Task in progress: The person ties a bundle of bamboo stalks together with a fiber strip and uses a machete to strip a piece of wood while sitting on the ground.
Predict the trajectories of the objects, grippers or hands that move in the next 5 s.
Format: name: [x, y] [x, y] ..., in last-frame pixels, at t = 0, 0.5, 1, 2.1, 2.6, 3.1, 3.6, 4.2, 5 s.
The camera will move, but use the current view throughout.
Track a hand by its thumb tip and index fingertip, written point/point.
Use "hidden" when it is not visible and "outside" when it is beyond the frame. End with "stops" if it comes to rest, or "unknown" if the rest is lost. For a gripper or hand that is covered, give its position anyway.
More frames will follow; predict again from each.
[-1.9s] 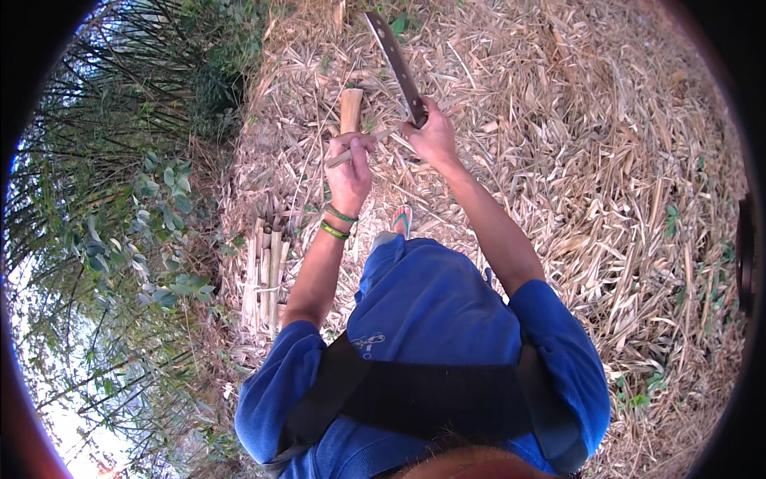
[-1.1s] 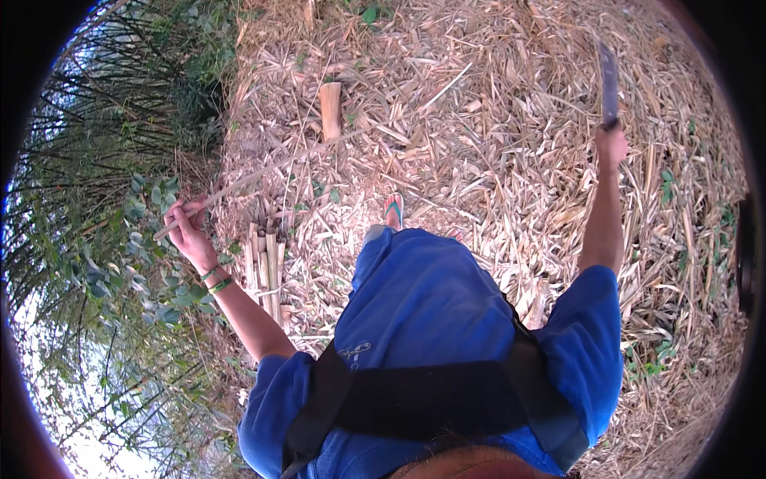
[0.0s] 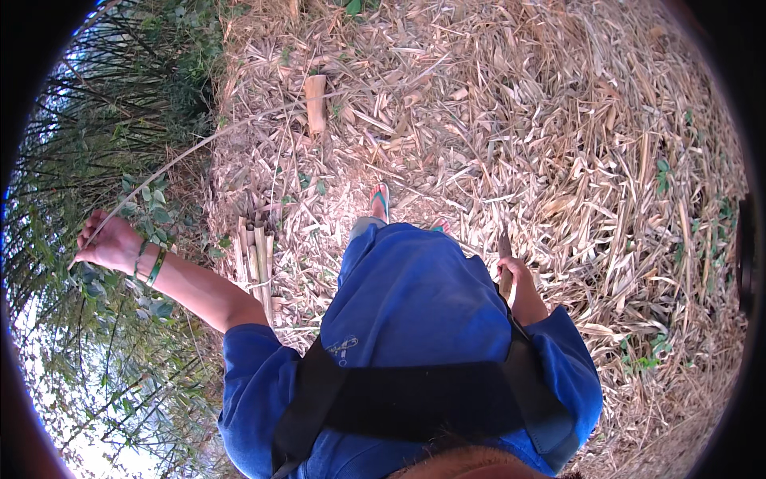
machete with wooden handle: [504, 249] [493, 197] [388, 129] [330, 67] [266, 90] [241, 85] [278, 42] outside [420, 6]
long thin bamboo strip: [197, 146] [180, 191] [213, 258] [310, 76] [214, 35] [111, 63] hidden outside [74, 154]
left hand: [77, 265]/[85, 246] [90, 338]/[91, 323] [137, 377]/[139, 364] [179, 236]/[178, 233] unknown
right hand: [500, 262]/[500, 264] [487, 208]/[487, 206] [367, 145]/[371, 150] [302, 111]/[309, 100] [264, 143]/[266, 133] [247, 123]/[246, 113] [276, 89]/[276, 83] [244, 35]/[258, 22] [356, 48]/[370, 46]

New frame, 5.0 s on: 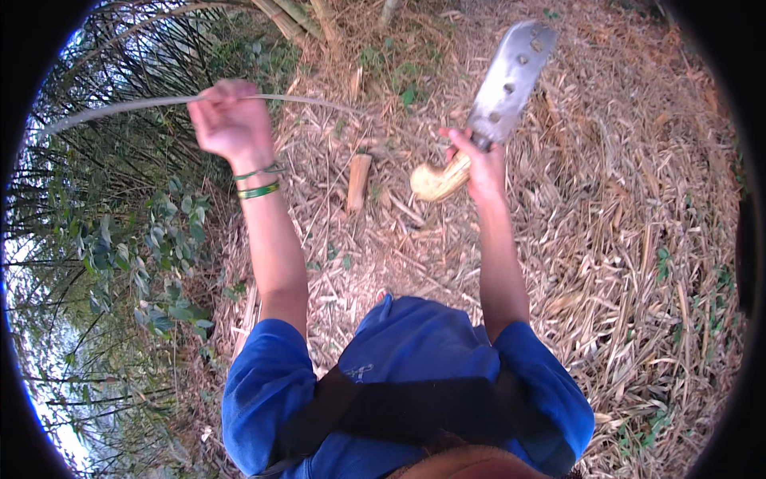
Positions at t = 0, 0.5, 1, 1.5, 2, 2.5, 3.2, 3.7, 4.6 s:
machete with wooden handle: [497, 110] [420, 160] [407, 149] [348, 180] [341, 160] [417, 92] [514, 86] [493, 124] [478, 168]
long thin bamboo strip: [191, 99] [226, 215] [360, 198] [319, 93] [214, 3] outside [436, 140] [434, 166] [443, 202]
left hand: [188, 107]/[214, 108] [138, 268]/[151, 267] [231, 308]/[235, 303] outside unknown
right hand: [447, 132]/[456, 133] [405, 152]/[395, 151] [376, 173]/[383, 173] [340, 218]/[345, 215] [344, 198]/[349, 189] [396, 151]/[399, 153] [461, 116]/[464, 100] [490, 185]/[475, 194] [530, 226]/[461, 232]

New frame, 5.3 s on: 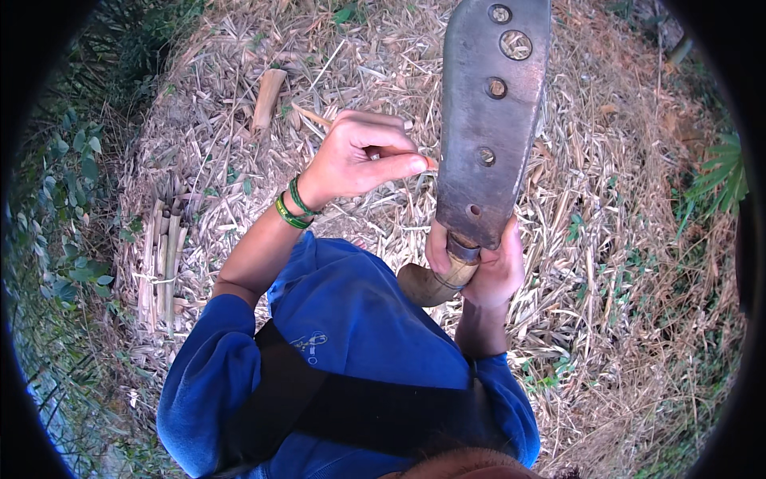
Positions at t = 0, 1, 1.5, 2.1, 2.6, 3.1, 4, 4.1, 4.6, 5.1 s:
machete with wooden handle: [485, 146] [472, 150] [470, 139] [459, 134] [445, 129] [437, 124] [459, 126] [455, 123] [454, 129] [446, 126]
long thin bamboo strip: [373, 148] [377, 148] [377, 142] [334, 127] [326, 131] [326, 129] [327, 121] [326, 125] [330, 129] [334, 121]
left hand: [423, 165]/[416, 160] [420, 166]/[413, 165] [420, 157]/[414, 157] [417, 150]/[408, 151] [413, 148]/[403, 151] [412, 142]/[401, 147] [406, 138]/[399, 146] [402, 138]/[397, 146] [409, 143]/[404, 146] [409, 139]/[407, 141]
right hand: [523, 214]/[443, 187] [514, 197]/[436, 188] [507, 188]/[435, 204] [496, 175]/[433, 195] [482, 167]/[424, 183] [473, 158]/[423, 178] [491, 154]/[437, 167] [490, 156]/[440, 169] [482, 156]/[429, 169] [477, 152]/[428, 164]

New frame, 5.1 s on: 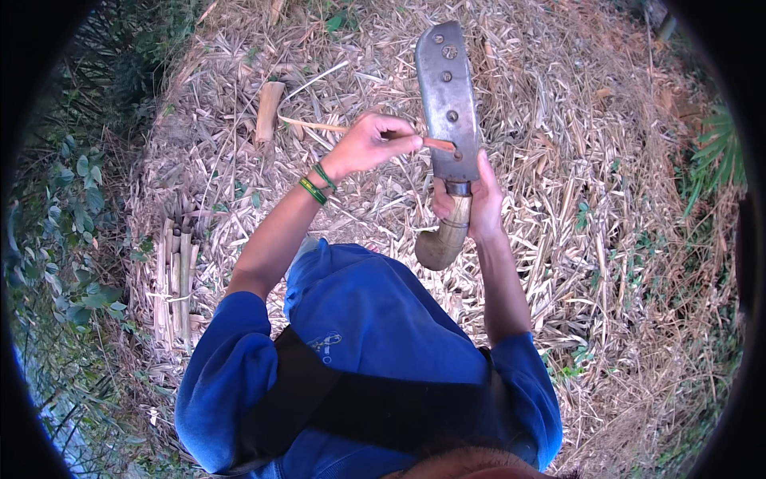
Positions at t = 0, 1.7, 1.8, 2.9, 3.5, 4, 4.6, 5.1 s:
machete with wooden handle: [451, 126] [441, 120] [447, 121] [377, 83] [505, 81] [421, 77] [311, 91] [296, 82]
long thin bamboo strip: [341, 129] [328, 124] [330, 124] [318, 107] [372, 92] [403, 81] [337, 63] [280, 62]
left hand: [416, 141]/[414, 143] [397, 129]/[396, 131] [398, 129]/[397, 131] [390, 125]/[391, 112] [276, 173]/[270, 162] outside unknown
right hand: [483, 149]/[437, 164] [470, 141]/[426, 152] [473, 138]/[427, 151] [417, 111]/[378, 137] [523, 76]/[498, 96] [449, 94]/[412, 132] [333, 97]/[311, 117] [310, 83]/[298, 97]

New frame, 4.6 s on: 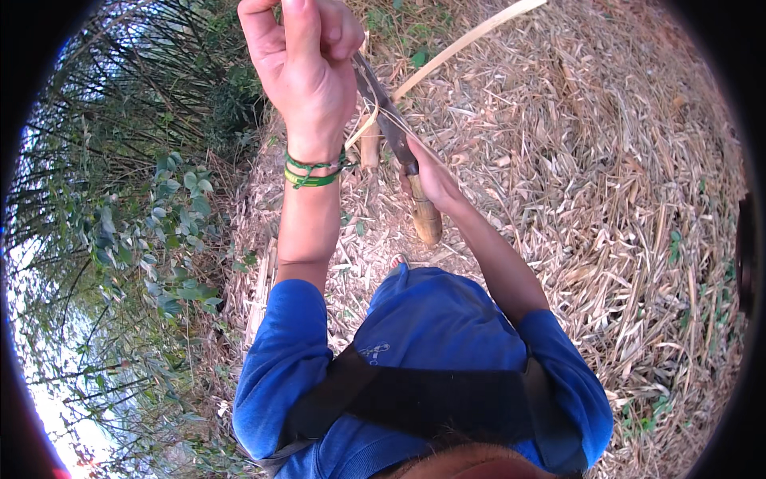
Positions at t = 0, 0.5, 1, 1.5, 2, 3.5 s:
machete with wooden handle: [393, 129] [378, 122] [400, 124] [383, 123] [388, 109] [360, 108]
long thin bamboo strip: [378, 110] [356, 107] [367, 65] [360, 73] [357, 81] [314, 25]
left hand: [246, 16]/outside outside [357, 7]/[382, 31] outside/[394, 6] [295, 24]/[334, 45] outside/[336, 5]
right hand: [411, 134]/[396, 152] [389, 122]/[384, 135] [395, 108]/[402, 134] [393, 110]/[391, 154] [411, 104]/[390, 140] [379, 93]/[368, 141]

